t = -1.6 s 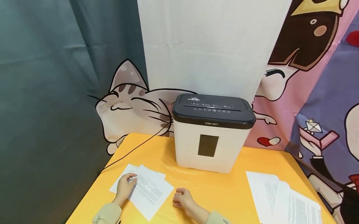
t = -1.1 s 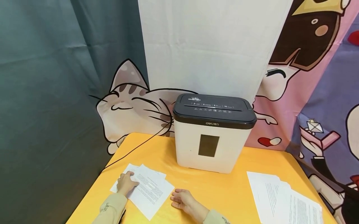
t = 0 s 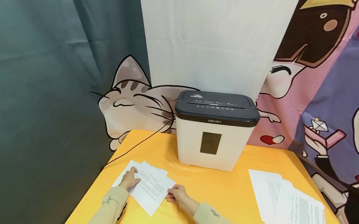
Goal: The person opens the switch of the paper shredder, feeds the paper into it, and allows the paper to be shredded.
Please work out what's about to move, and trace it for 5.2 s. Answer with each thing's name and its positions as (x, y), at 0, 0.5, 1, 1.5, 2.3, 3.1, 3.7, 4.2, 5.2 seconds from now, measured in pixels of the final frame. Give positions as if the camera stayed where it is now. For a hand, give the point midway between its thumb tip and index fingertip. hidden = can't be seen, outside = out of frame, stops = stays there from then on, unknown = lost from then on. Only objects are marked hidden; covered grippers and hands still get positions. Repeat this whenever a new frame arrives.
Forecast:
printed white paper sheet: (150, 188) (149, 187) (150, 186) (147, 186) (155, 185) (161, 182) (173, 179) (183, 179) (196, 174)
left hand: (137, 178) (133, 176) (133, 176) (128, 178) (137, 180) (147, 177) (157, 176) (166, 178) (177, 171)
right hand: (168, 192) (168, 193) (166, 192) (165, 193) (170, 188) (175, 183) (188, 179) (200, 180) (217, 177)

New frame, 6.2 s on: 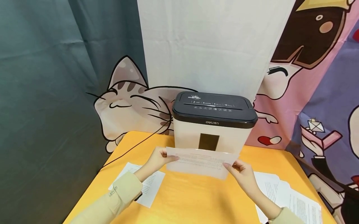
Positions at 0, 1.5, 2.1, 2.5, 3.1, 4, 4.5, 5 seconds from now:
printed white paper sheet: (200, 162) (210, 137) (215, 117) (219, 99) (220, 82) (217, 89) (216, 90) (217, 92)
left hand: (178, 159) (182, 133) (186, 112) (191, 94) (192, 81) (191, 87) stops
right hand: (225, 165) (240, 141) (244, 120) (248, 100) (250, 84) (245, 92) (243, 92) (243, 95)

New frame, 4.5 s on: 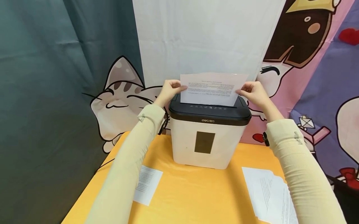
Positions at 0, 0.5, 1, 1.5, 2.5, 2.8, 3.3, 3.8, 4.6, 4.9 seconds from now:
printed white paper sheet: (211, 89) (212, 91) (211, 93) (211, 94) (209, 96) (209, 99) (207, 103) hidden hidden hidden
left hand: (187, 87) (188, 89) (187, 93) (186, 96) (182, 96) (184, 97) (186, 97) (186, 98) (182, 99) (179, 101)
right hand: (237, 91) (237, 94) (236, 99) (235, 104) (233, 99) (234, 102) (232, 104) (230, 104) (227, 104) (226, 104)

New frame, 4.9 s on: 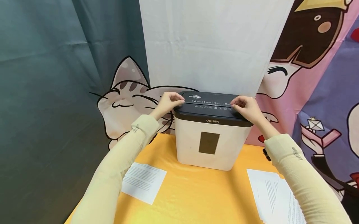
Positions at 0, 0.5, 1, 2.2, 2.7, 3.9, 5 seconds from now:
printed white paper sheet: (141, 182) (141, 182) (141, 182) (141, 182) (141, 182) (141, 182) (141, 189)
left hand: (184, 100) (174, 105) (171, 119) (148, 146) (148, 156) (141, 169) (121, 175)
right hand: (232, 105) (227, 109) (224, 117) (209, 142) (194, 158) (171, 180) (162, 191)

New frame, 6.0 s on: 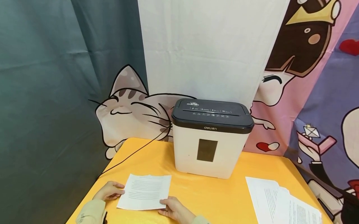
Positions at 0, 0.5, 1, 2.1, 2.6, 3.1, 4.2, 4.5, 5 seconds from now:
printed white paper sheet: (146, 192) (148, 193) (149, 189) (170, 179) (184, 172) (189, 171) (198, 162) (200, 154) (204, 139)
left hand: (122, 192) (125, 195) (126, 194) (144, 184) (159, 176) (167, 172) (177, 158) (180, 149) (182, 136)
right hand: (158, 203) (161, 204) (165, 203) (189, 193) (202, 189) (208, 186) (219, 168) (221, 160) (227, 145)

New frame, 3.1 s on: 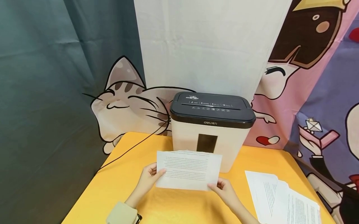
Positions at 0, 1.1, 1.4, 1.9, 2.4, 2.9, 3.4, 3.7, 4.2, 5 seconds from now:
printed white paper sheet: (188, 170) (197, 162) (199, 153) (204, 138) (207, 126) (211, 108) (214, 94) (213, 89) (212, 88) (213, 93)
left hand: (165, 169) (176, 155) (178, 147) (181, 133) (184, 118) (188, 102) (191, 88) (192, 83) (193, 81) (194, 89)
right hand: (207, 183) (219, 165) (221, 157) (227, 141) (231, 127) (235, 108) (237, 93) (236, 87) (236, 88) (234, 95)

